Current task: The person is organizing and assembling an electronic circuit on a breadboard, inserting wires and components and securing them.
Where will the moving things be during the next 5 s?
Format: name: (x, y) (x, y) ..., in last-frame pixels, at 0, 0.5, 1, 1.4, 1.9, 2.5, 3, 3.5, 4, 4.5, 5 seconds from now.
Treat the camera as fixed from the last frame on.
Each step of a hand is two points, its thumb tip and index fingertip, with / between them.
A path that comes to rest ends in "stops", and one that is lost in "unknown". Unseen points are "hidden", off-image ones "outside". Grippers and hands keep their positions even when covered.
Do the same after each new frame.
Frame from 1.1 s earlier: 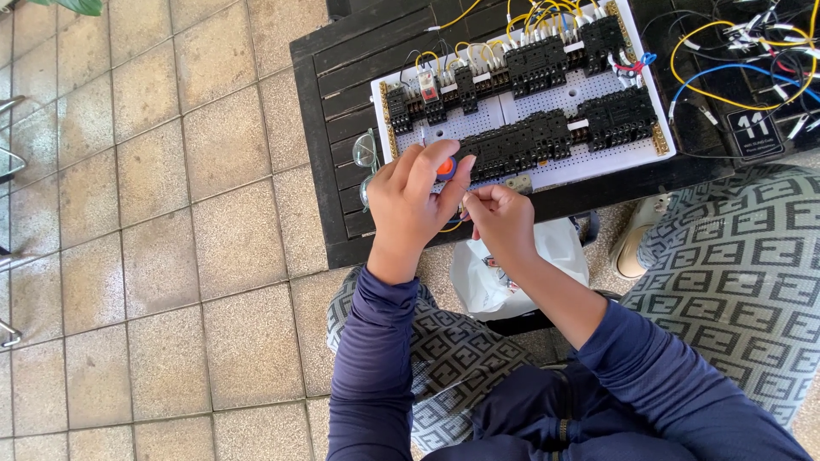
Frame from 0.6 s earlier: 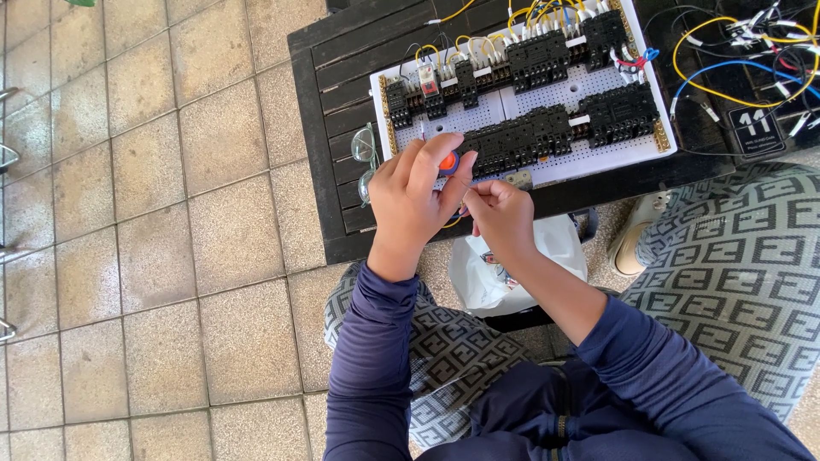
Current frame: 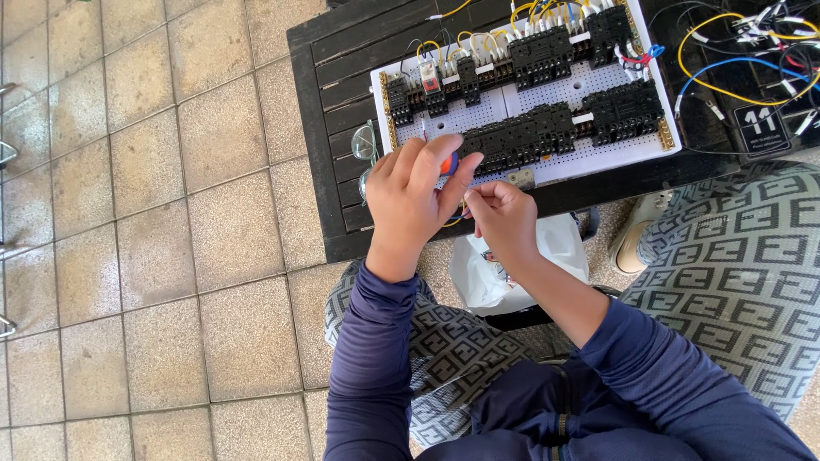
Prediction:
left hand: (472, 156)/(455, 138) (460, 157)/(464, 111) (462, 160)/(464, 113) (464, 159)/(466, 113) (459, 163)/(473, 119) (477, 157)/(473, 123) (468, 154)/(458, 113) (445, 150)/(444, 118) (448, 160)/(460, 118) (462, 159)/(463, 120) (463, 155)/(455, 121)

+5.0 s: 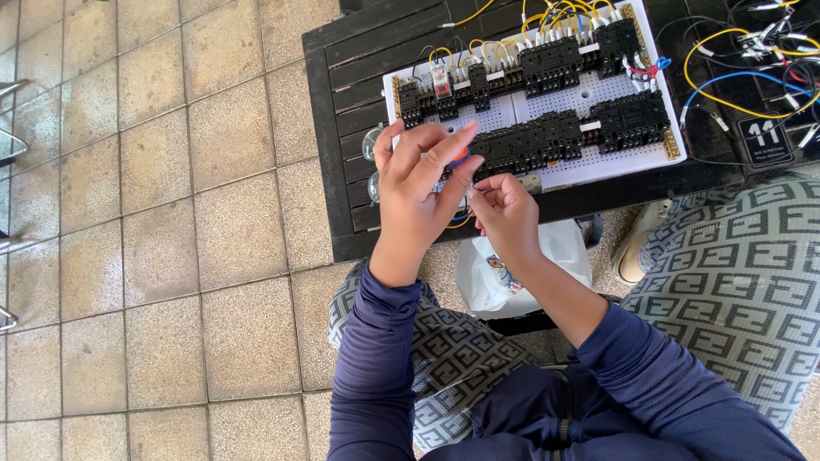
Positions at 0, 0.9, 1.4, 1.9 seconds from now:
orange and blue screwdriver: (459, 158) (455, 149) (408, 134) (417, 127)
left hand: (476, 156)/(470, 122) (470, 154)/(462, 108) (416, 137)/(383, 111) (422, 134)/(403, 117)
right hand: (473, 193)/(477, 190) (468, 261)/(454, 235) (803, 39)/(786, 25) (766, 25)/(761, 23)

